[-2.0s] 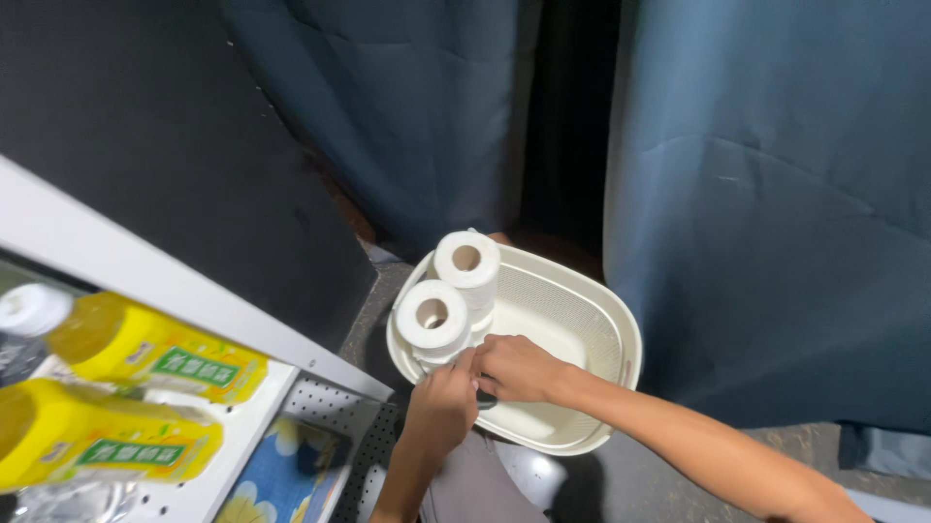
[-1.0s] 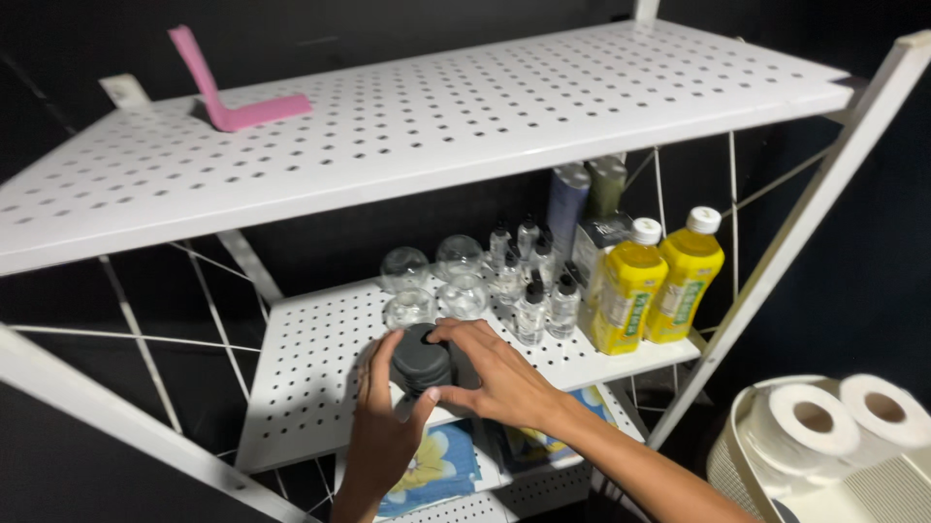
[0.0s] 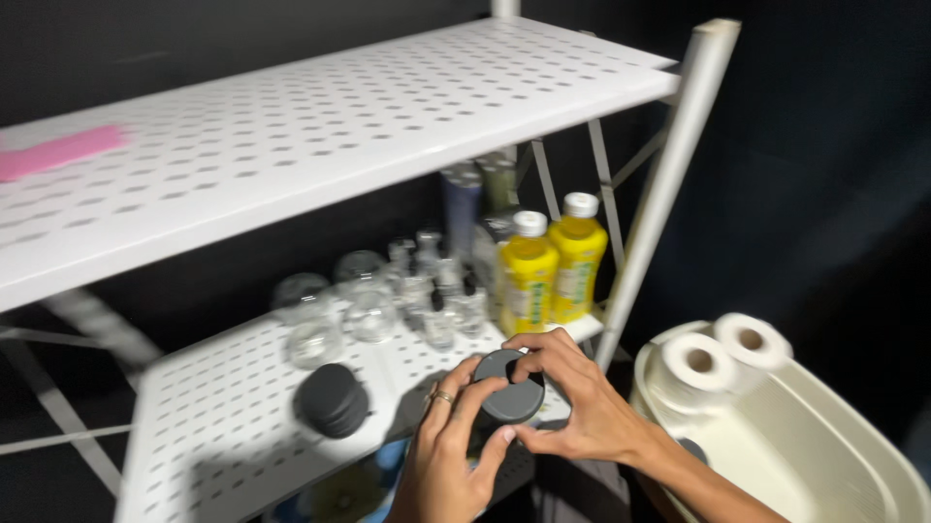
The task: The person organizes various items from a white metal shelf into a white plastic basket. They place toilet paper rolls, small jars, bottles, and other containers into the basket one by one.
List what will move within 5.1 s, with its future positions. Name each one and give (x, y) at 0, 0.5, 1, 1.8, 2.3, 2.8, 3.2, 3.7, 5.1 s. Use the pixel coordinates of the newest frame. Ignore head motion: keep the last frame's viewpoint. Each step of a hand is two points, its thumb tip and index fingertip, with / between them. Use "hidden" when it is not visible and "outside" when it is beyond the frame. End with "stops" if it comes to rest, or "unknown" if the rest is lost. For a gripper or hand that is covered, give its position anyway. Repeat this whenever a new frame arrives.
dark gray round coaster: (509, 386) (707, 435) (683, 478) (685, 462) (686, 448) (686, 448) (686, 448) hidden hidden
dark gray round coaster: (329, 395) (329, 395) (329, 395) (329, 395) (329, 395) (328, 389) (386, 399) (627, 402) (697, 458)
left hand: (507, 426)/(501, 384) (691, 448)/(701, 429) (658, 473)/(652, 469) (650, 427)/(668, 394) (379, 419)/(371, 385) (337, 421)/(308, 382) (377, 417)/(361, 382) (609, 414)/(619, 398) (666, 449)/(684, 452)
right hand: (509, 424)/(518, 382) (708, 467)/(714, 438) (698, 499)/(695, 469) (658, 414)/(650, 409) (400, 433)/(400, 393) (331, 418)/(339, 378) (391, 437)/(402, 398) (622, 439)/(632, 400) (695, 458)/(706, 459)

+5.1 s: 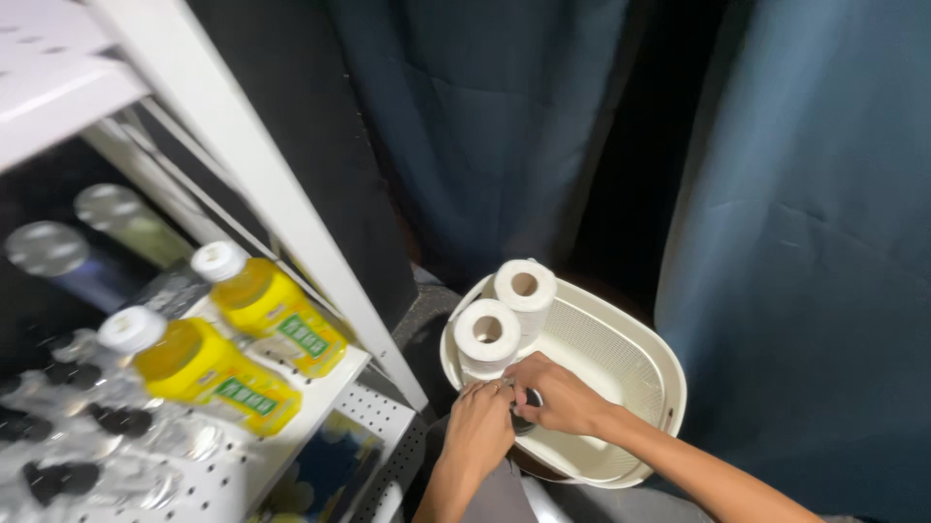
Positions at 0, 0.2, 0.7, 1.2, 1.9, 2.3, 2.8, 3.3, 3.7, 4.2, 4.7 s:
dark gray round coaster: (524, 408) (518, 414) (498, 432) (498, 432) (498, 432) hidden hidden hidden hidden hidden hidden
dark gray round coaster: outside outside outside outside outside (436, 419) (516, 418) (518, 423) (506, 410) stops
dark blue curtain: (807, 247) (807, 247) (807, 247) (807, 247) (807, 247) (807, 247) (807, 247) (807, 247) (807, 247) (807, 247) (911, 280)
left hand: (499, 410)/(515, 404) (444, 421)/(455, 415) outside outside outside/(226, 513) (437, 434)/(424, 427) (494, 408)/(503, 403) (500, 416)/(497, 414) stops
right hand: (521, 410)/(529, 408) (450, 421)/(464, 416) outside outside outside/(229, 519) (445, 451)/(450, 412) (514, 436)/(518, 408) (514, 441)/(516, 419) (538, 378)/(542, 379) (607, 313)/(602, 291) (620, 297)/(636, 289)

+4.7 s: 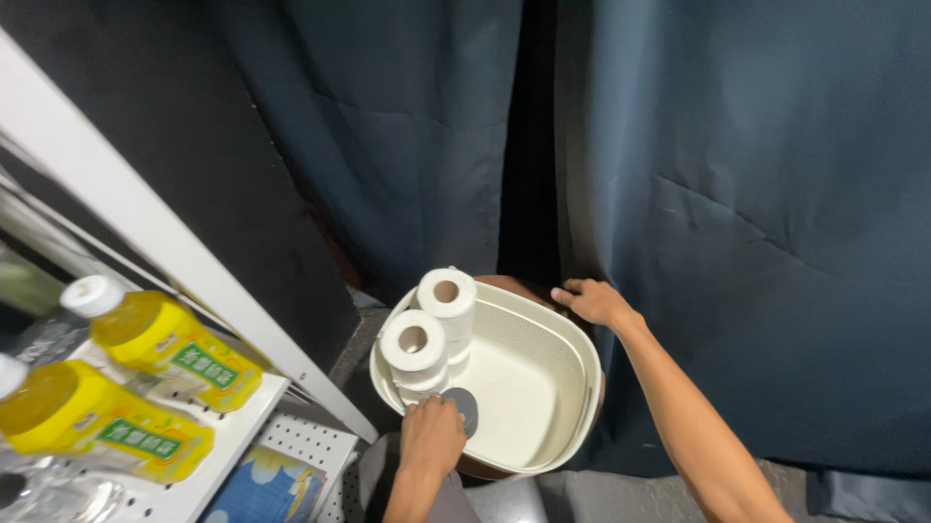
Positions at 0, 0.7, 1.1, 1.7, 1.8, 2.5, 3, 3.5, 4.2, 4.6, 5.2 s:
dark gray round coaster: outside outside outside outside outside outside outside outside (451, 389) (466, 401) (462, 394)
dark blue curtain: (749, 232) (736, 239) (718, 241) (660, 256) stops
left hand: (460, 415)/(449, 416) (457, 415)/(450, 419) (456, 416)/(449, 422) (455, 415)/(454, 424) (443, 419)/(451, 423) outside outside outside (453, 414)/(465, 394) (462, 417)/(466, 405) (460, 421)/(460, 391)
right hand: (553, 290)/(567, 282) (555, 295)/(545, 302) (565, 284)/(567, 267) (537, 295)/(530, 306) (521, 303)/(507, 301) outside outside outside (465, 417)/(466, 384) (472, 431)/(471, 402) (462, 404)/(450, 392)

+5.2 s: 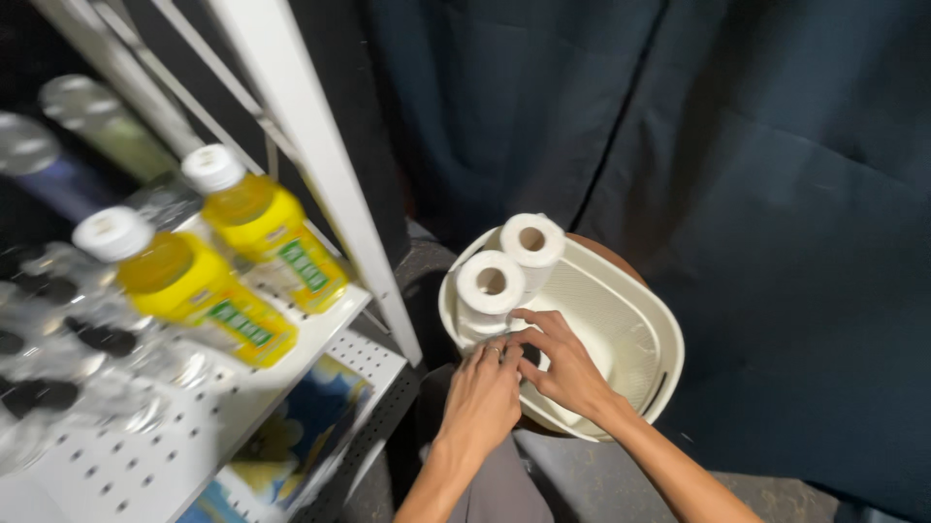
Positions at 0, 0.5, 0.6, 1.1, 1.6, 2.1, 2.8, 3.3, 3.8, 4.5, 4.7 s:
dark gray round coaster: outside outside outside outside (303, 429) (519, 352) (518, 362) (519, 357) (503, 352) stops
left hand: (508, 375)/(514, 346) outside outside outside (315, 466)/(292, 437) (499, 369)/(514, 345) (496, 358)/(501, 352) (508, 362)/(509, 333) (390, 426)/(403, 404) outside outside
right hand: (516, 359)/(506, 345) outside outside outside (327, 470)/(311, 415) (523, 385)/(526, 352) (525, 387)/(516, 346) (518, 385)/(511, 333) (435, 370)/(428, 373) outside outside

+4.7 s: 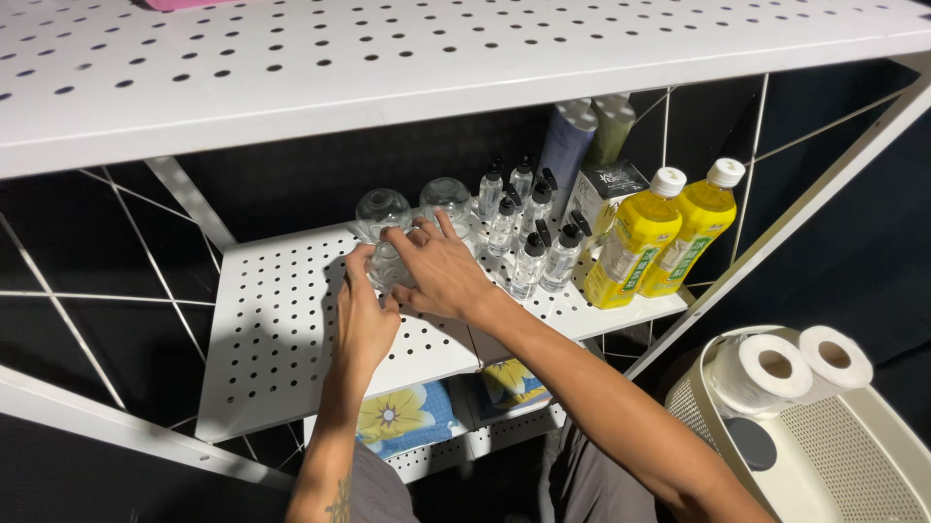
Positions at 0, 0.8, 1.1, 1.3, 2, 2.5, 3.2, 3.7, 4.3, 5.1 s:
round clear glass cup: (390, 266) (760, 422) (848, 429) (806, 426) (752, 421) hidden hidden hidden hidden hidden
round clear glass cup: (454, 232) (454, 232) (454, 232) (454, 232) (454, 232) (454, 232) (454, 232) (460, 248) (710, 369) (798, 411)
left hand: (387, 300)/(369, 251) (730, 456)/(755, 395) (796, 440)/(844, 419) (778, 436)/(802, 435) (735, 438)/(726, 445) (767, 403)/(792, 391) (455, 276)/(438, 232) (453, 260)/(433, 238) (686, 374)/(685, 348) (789, 409)/(807, 392)
right hand: (394, 292)/(393, 243) (760, 459)/(770, 387) (832, 460)/(848, 402) (788, 451)/(797, 406) (745, 450)/(752, 421) (781, 429)/(771, 424) (458, 286)/(474, 219) (454, 277)/(475, 227) (703, 396)/(712, 340) (771, 432)/(781, 393)

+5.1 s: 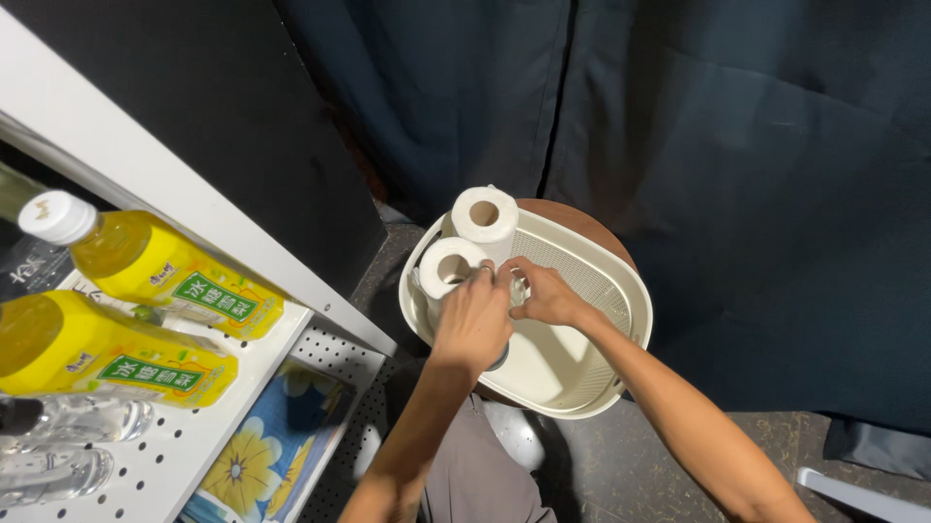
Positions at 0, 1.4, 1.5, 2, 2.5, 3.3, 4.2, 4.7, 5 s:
round clear glass cup: outside outside outside outside outside (322, 428) (536, 290) (518, 303) (526, 300)
left hand: (499, 305)/(504, 275) (377, 378)/(398, 361) (267, 449)/(301, 426) outside outside (320, 459)/(298, 408) (525, 306)/(529, 274) (493, 313)/(503, 309) (501, 317)/(515, 306)
right hand: (513, 313)/(503, 270) (398, 341)/(382, 349) (296, 417)/(285, 416) outside outside (348, 474)/(310, 374) (547, 316)/(535, 267) (545, 318)/(526, 286) (557, 305)/(524, 278)

